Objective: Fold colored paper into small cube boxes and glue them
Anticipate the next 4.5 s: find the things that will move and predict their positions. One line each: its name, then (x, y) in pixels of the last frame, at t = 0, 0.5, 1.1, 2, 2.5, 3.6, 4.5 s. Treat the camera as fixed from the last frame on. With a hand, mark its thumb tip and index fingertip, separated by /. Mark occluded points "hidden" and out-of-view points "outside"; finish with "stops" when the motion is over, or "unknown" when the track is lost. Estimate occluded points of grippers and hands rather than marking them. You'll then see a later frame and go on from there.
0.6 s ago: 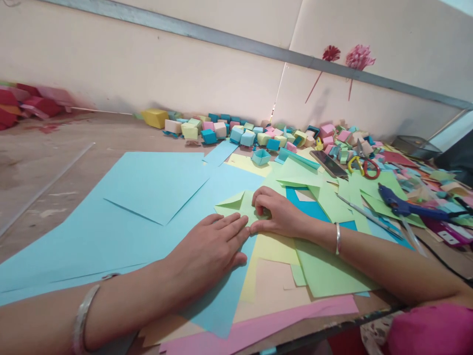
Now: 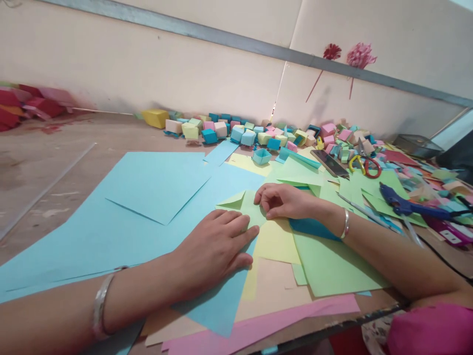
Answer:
left hand: (252, 258)/(260, 237) (245, 248)/(245, 251) (224, 219)/(232, 219) (217, 213)/(223, 217) (222, 229)/(223, 238) (232, 238)/(233, 245) (231, 241)/(232, 249)
right hand: (268, 218)/(272, 214) (272, 210)/(271, 215) (274, 192)/(255, 186) (258, 220)/(246, 221) (255, 228)/(258, 229) (253, 212)/(262, 216) (251, 213)/(264, 216)

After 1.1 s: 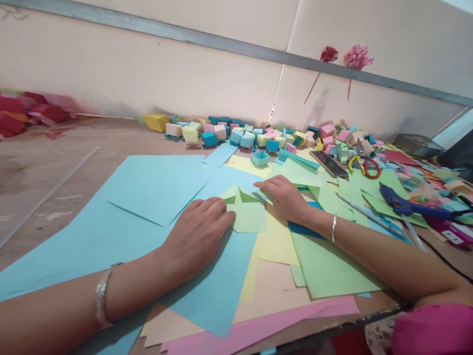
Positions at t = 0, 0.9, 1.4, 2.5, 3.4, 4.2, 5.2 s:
left hand: (223, 221)/(231, 221) (216, 215)/(222, 219) (220, 231)/(222, 240) (231, 240)/(232, 247) (229, 243)/(231, 251) (238, 248)/(237, 244) unknown
right hand: (273, 194)/(253, 188) (257, 222)/(245, 222) (253, 230)/(256, 230) (252, 214)/(261, 218) (250, 215)/(263, 218) (249, 220)/(256, 211) (265, 212)/(259, 211)

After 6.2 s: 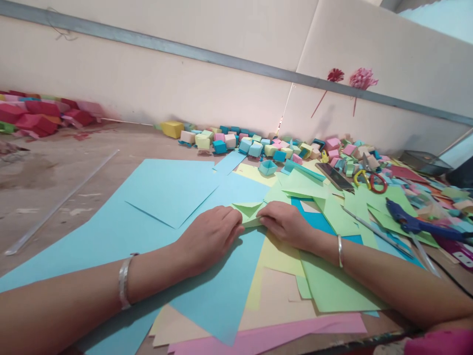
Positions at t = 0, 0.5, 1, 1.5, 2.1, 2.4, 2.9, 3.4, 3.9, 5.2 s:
light green folded paper: (250, 214) (249, 216) (249, 220) (251, 218) (251, 218) (249, 218) (244, 226) (243, 227) (245, 225) (248, 217)
left hand: (238, 224)/(235, 231) (236, 217)/(237, 219) (243, 227)/(251, 219) (241, 223)/(246, 222) (240, 222)/(246, 217) (241, 225)/(245, 222) (235, 214)/(243, 207) (231, 215)/(242, 205) (239, 216)/(247, 209) (242, 220)/(244, 224)
right hand: (262, 218)/(259, 221) (261, 217)/(266, 224) (254, 228)/(257, 227) (257, 219)/(260, 223) (257, 221)/(258, 212) (256, 221)/(256, 220) (255, 226)/(249, 212) (251, 231)/(252, 212) (254, 225)/(256, 227) (254, 222)/(257, 224)

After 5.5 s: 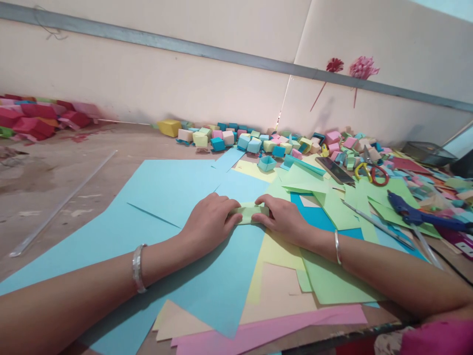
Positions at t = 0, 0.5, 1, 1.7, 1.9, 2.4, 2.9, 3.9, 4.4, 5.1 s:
light green folded paper: (249, 213) (247, 213) (244, 200) (250, 196) (253, 191) (249, 194) (251, 194) (250, 194) (246, 201) (248, 207)
left hand: (239, 215)/(238, 216) (237, 218)/(238, 212) (241, 203)/(234, 190) (238, 194)/(230, 191) (243, 201)/(224, 193) (244, 207)/(230, 213) (245, 205)/(232, 215) (239, 199)/(224, 201) (247, 210)/(243, 205) (248, 209)/(247, 207)
right hand: (253, 216)/(257, 208) (254, 216)/(259, 200) (258, 208)/(260, 204) (263, 203)/(266, 207) (267, 196)/(268, 201) (264, 200)/(267, 205) (266, 199)/(268, 204) (267, 202)/(267, 207) (258, 214)/(259, 211) (260, 208)/(257, 213)

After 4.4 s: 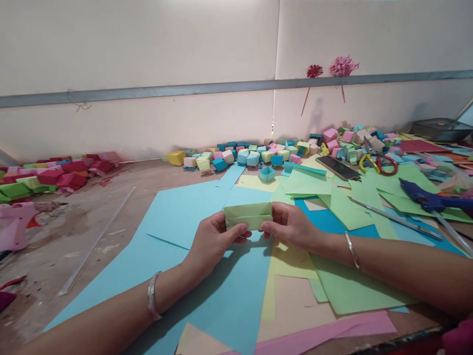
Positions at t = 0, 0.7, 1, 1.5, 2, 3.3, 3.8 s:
left hand: (250, 225)/(247, 220) (251, 224)/(251, 221) (248, 223)/(250, 221) (251, 226)/(253, 223) (249, 227)/(252, 221) (246, 224)/(245, 216) (251, 232)/(249, 230)

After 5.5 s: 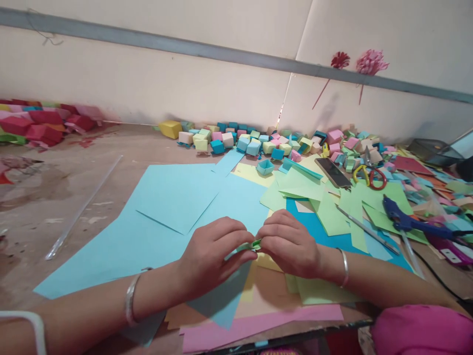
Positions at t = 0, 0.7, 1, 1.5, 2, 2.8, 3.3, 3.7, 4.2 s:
light green folded paper: (255, 245) (258, 235) (258, 237) (254, 246) (252, 247) (258, 285) (247, 271) (259, 192) (252, 211)
left hand: (254, 253)/(255, 243) (255, 238)/(253, 241) (256, 240)/(251, 246) (253, 237)/(249, 246) (253, 236)/(250, 244) (263, 245)/(251, 257) (254, 232)/(248, 248) (252, 224)/(252, 214) (253, 225)/(253, 230)
right hand: (263, 247)/(262, 254) (265, 235)/(267, 244) (264, 237)/(269, 240) (259, 235)/(263, 223) (260, 230)/(262, 236) (260, 250)/(271, 256) (260, 243)/(262, 248) (268, 213)/(269, 213) (258, 231)/(259, 238)

